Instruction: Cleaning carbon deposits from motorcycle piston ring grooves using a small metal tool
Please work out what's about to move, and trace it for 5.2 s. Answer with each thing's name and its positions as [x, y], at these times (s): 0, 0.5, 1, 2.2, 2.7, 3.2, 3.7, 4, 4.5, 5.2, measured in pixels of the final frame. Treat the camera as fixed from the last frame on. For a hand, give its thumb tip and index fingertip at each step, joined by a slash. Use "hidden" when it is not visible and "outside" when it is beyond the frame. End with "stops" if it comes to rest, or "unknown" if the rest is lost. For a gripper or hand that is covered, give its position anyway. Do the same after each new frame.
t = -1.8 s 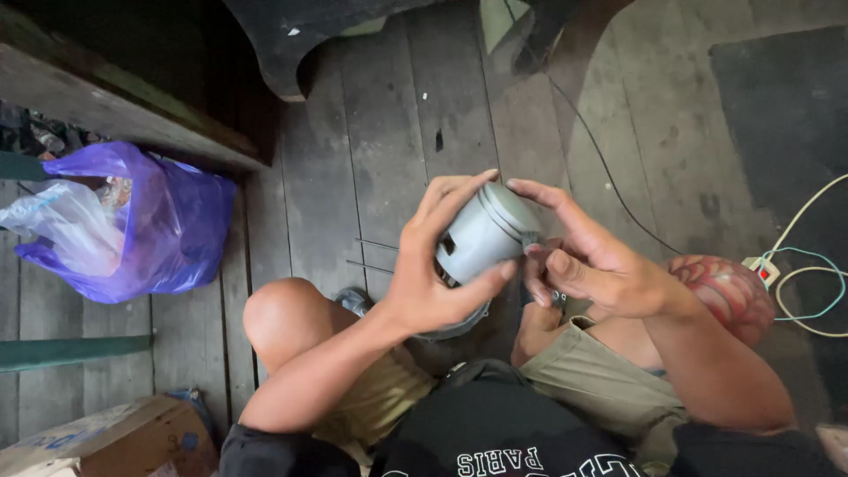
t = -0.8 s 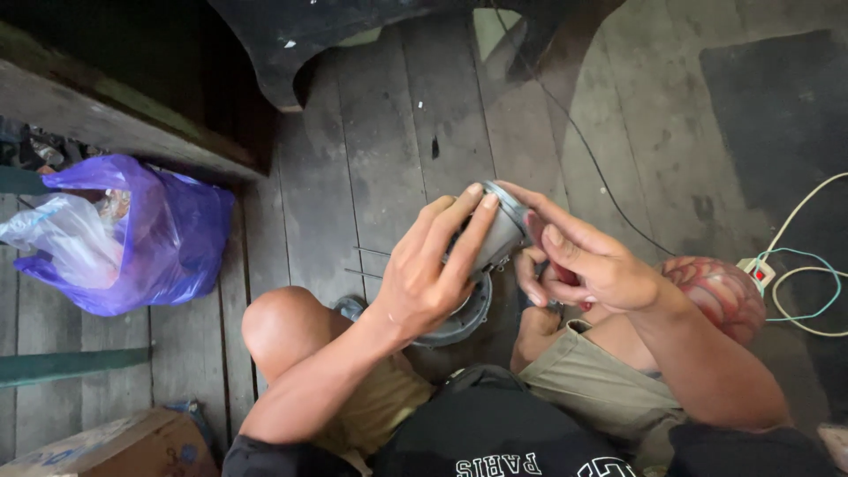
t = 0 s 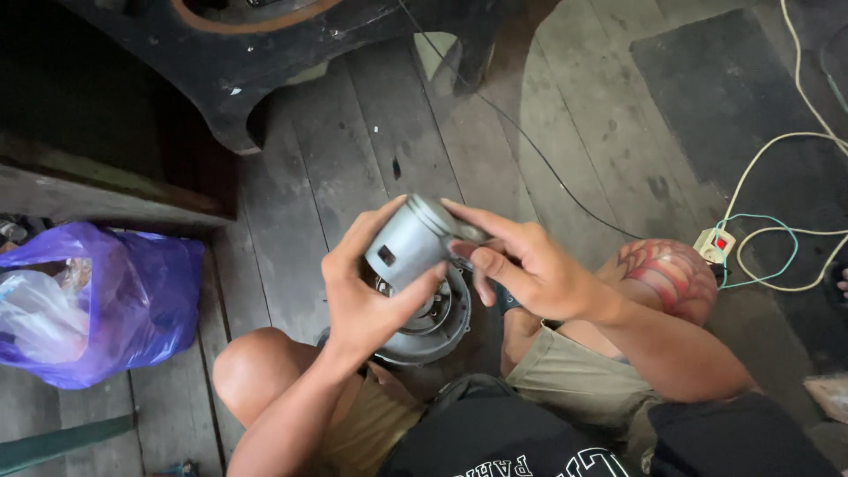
silver motorcycle piston: [412, 242] [430, 248] [419, 246] [427, 254] [421, 251] [429, 255] [429, 258] [426, 257] [434, 261] [404, 255]
small red-handled metal tool: [469, 252] [467, 248] [466, 247] [471, 248] [466, 236] [472, 245] [504, 232] [471, 242] [468, 249] [468, 261]
left hand: [444, 268]/[405, 200] [451, 266]/[410, 201] [446, 265]/[411, 197] [447, 268]/[412, 208] [445, 265]/[407, 203] [452, 269]/[414, 205] [453, 274]/[409, 207] [451, 271]/[412, 209] [452, 279]/[419, 219] [399, 279]/[421, 218]
right hand: [473, 254]/[442, 206] [469, 249]/[438, 206] [467, 248]/[435, 206] [480, 246]/[455, 196] [474, 234]/[439, 197] [480, 243]/[450, 188] [509, 237]/[485, 170] [482, 247]/[453, 190] [477, 251]/[443, 206] [475, 265]/[463, 264]

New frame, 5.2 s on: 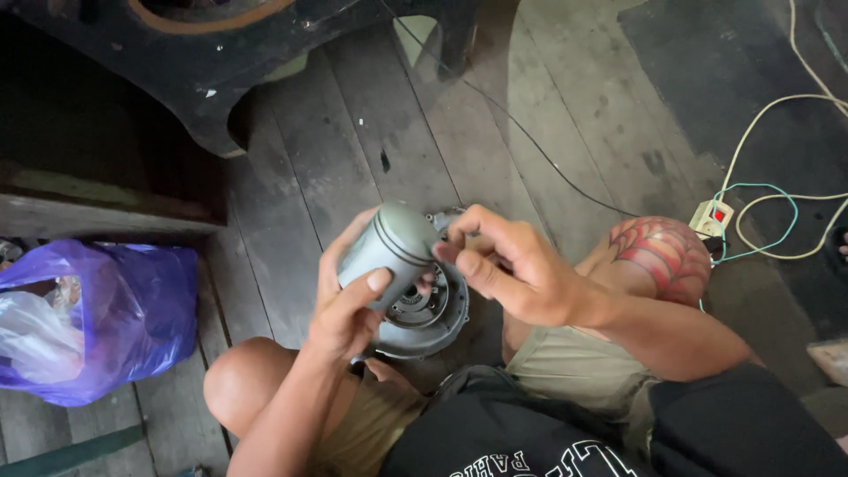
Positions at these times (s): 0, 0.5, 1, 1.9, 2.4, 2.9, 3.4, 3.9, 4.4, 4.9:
silver motorcycle piston: [388, 254] [411, 243] [406, 244] [409, 249] [405, 243] [395, 235] [414, 254] [427, 272] [405, 264] [404, 258]
small red-handled metal tool: [456, 256] [444, 275] [644, 157] [456, 242] [429, 304] [595, 194] [459, 252] [473, 238] [451, 270] [455, 258]
left hand: [382, 280]/[404, 214] [398, 245]/[419, 227] [391, 253]/[429, 227] [395, 245]/[424, 201] [395, 236]/[420, 201] [378, 243]/[421, 227] [397, 274]/[429, 201] [433, 291]/[443, 217] [404, 263]/[434, 216] [435, 280]/[421, 220]
right hand: [462, 260]/[451, 258] [440, 279]/[440, 265] [688, 45]/[688, 50] [459, 241]/[445, 236] [440, 305]/[437, 293] [652, 109]/[625, 89] [462, 254]/[468, 249] [476, 231]/[451, 215] [452, 276]/[430, 220] [450, 264]/[435, 227]

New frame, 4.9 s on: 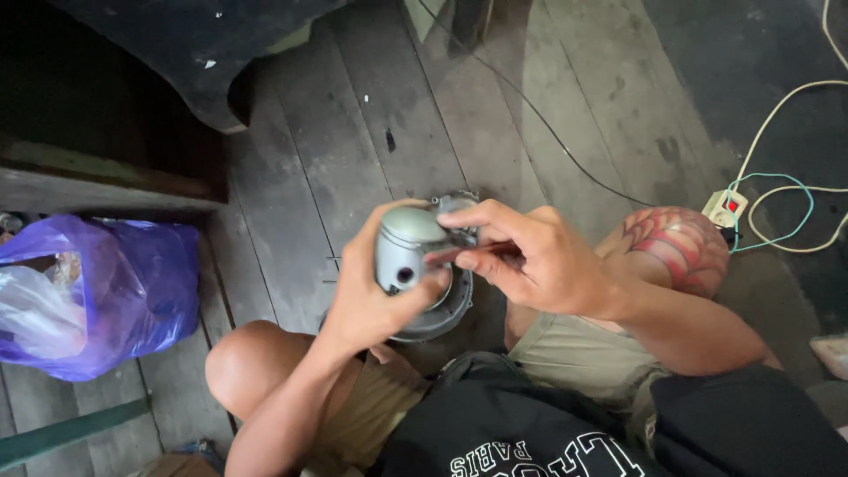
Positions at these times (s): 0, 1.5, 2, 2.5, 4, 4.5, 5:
silver motorcycle piston: [411, 252] [409, 254] [401, 262] [414, 262] [419, 274] [405, 280] [402, 280]
small red-handled metal tool: [464, 253] [463, 247] [467, 246] [482, 234] [471, 271] [482, 253] [481, 255]
left hand: [443, 276]/[430, 212] [443, 279]/[440, 215] [437, 287]/[439, 217] [444, 288]/[450, 231] [457, 310]/[441, 228] [426, 324]/[449, 239] [419, 318]/[448, 215]
right hand: [459, 260]/[443, 220] [463, 251]/[445, 202] [470, 249]/[457, 193] [481, 229]/[483, 222] [464, 285]/[451, 238] [476, 261]/[465, 203] [481, 263]/[472, 225]

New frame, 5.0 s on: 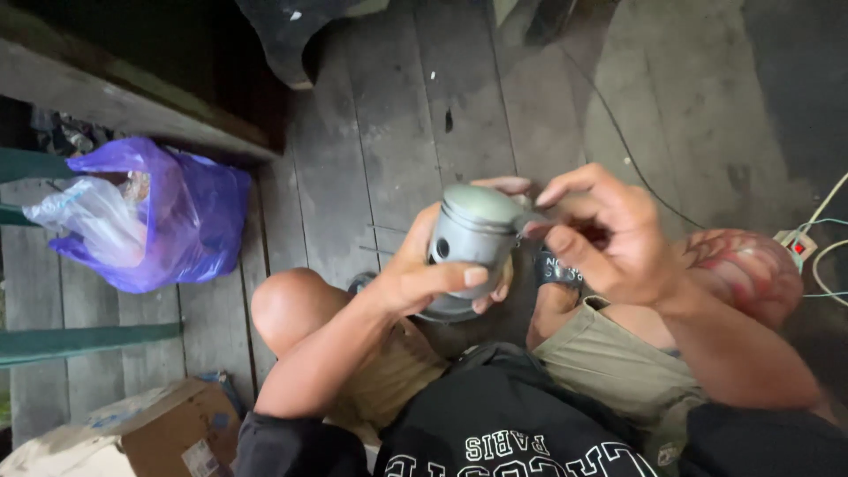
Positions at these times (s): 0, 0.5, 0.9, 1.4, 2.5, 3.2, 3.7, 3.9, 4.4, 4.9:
silver motorcycle piston: [472, 238] [489, 224] [484, 221] [507, 183] [504, 203] [491, 204] [493, 213] [476, 209] [477, 200] [458, 178]
small red-handled metal tool: [549, 232] [520, 235] [535, 235] [561, 190] [537, 211] [527, 219] [515, 233] [523, 224] [519, 213] [523, 189]
left hand: [489, 275]/[525, 186] [518, 266]/[509, 182] [506, 266]/[517, 193] [546, 208]/[541, 172] [521, 243]/[519, 167] [520, 247]/[512, 166] [507, 252]/[494, 168] [509, 249]/[497, 166] [512, 237]/[499, 158] [484, 199]/[476, 155]
right hand: [550, 239]/[544, 202] [520, 239]/[512, 198] [528, 241]/[516, 192] [561, 196]/[541, 143] [529, 217]/[528, 175] [522, 224]/[502, 161] [506, 240]/[494, 171] [518, 228]/[500, 171] [513, 218]/[500, 162] [530, 192]/[532, 170]

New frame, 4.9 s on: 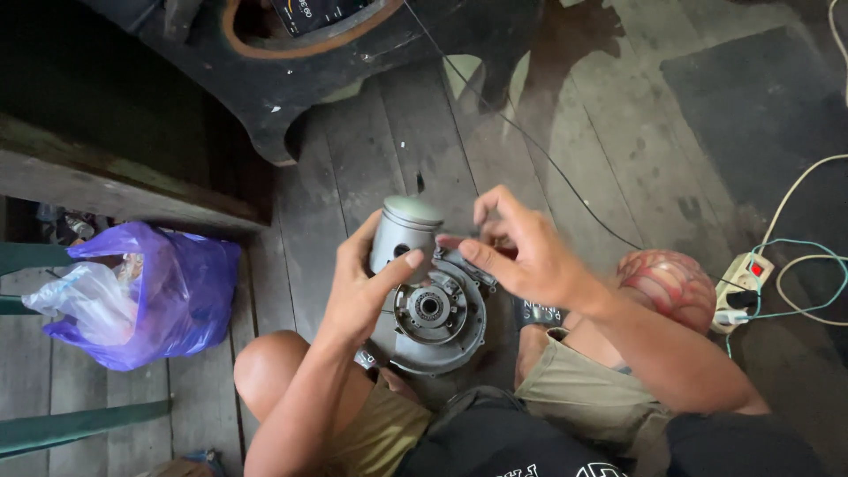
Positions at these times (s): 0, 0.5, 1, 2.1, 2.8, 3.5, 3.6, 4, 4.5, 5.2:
silver motorcycle piston: [404, 238] [414, 248] [422, 255] [432, 244] [425, 263] [395, 240] [407, 245] [429, 252] [402, 241] [428, 236]
small red-handled metal tool: [461, 242] [460, 253] [468, 251] [455, 259] [474, 264] [476, 242] [475, 244] [488, 201] [453, 237] [536, 241]
left hand: [426, 254]/[420, 217] [433, 258]/[429, 218] [410, 259]/[436, 238] [445, 271]/[407, 204] [452, 303]/[452, 245] [428, 264]/[404, 214] [443, 270]/[415, 212] [451, 274]/[416, 211] [438, 261]/[393, 213] [463, 257]/[423, 225]
right hand: [465, 245]/[469, 226] [442, 256]/[469, 279] [466, 256]/[477, 277] [450, 259]/[436, 211] [469, 263]/[444, 236] [477, 241]/[456, 206] [476, 245]/[454, 206] [493, 210]/[474, 177] [458, 239]/[433, 210] [544, 249]/[549, 234]

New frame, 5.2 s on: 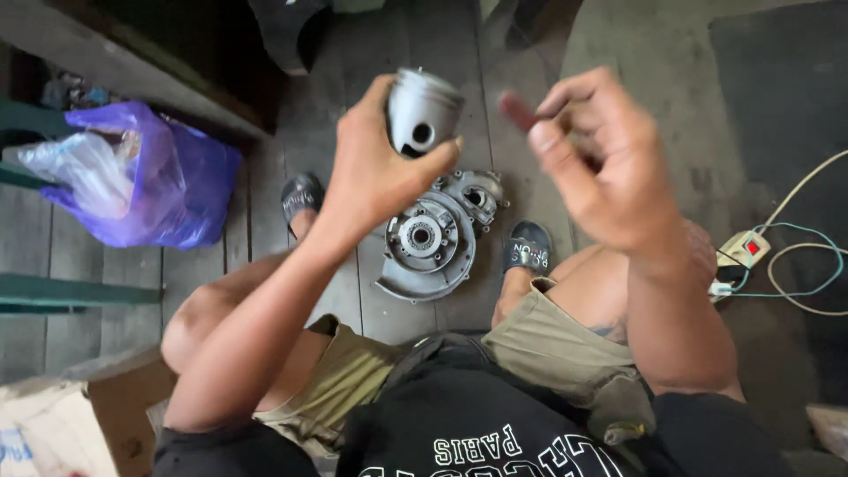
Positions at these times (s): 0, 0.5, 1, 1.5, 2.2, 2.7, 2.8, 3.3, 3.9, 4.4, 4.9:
silver motorcycle piston: [423, 114] [409, 152] [392, 115] [407, 100] [401, 149] [426, 148] [438, 154] [418, 148] [415, 148] [412, 152] [401, 143]
small red-handled metal tool: [530, 122] [461, 150] [416, 78] [463, 103] [435, 150] [460, 153] [458, 156] [456, 153] [460, 149] [458, 146] [450, 150]
left hand: [455, 141]/[420, 103] [437, 176]/[440, 150] [378, 115]/[412, 89] [403, 99]/[425, 68] [396, 170]/[413, 105] [445, 179]/[424, 99] [449, 182]/[431, 108] [440, 171]/[424, 109] [439, 170]/[424, 104] [423, 169]/[418, 110] [424, 168]/[409, 100]
right hand: [537, 129]/[545, 117] [458, 156]/[471, 139] [405, 78]/[412, 59] [452, 110]/[450, 95] [426, 154]/[427, 136] [456, 151]/[448, 122] [453, 156]/[443, 126] [450, 157]/[447, 127] [455, 152]/[449, 125] [447, 147]/[435, 119] [446, 150]/[440, 122]

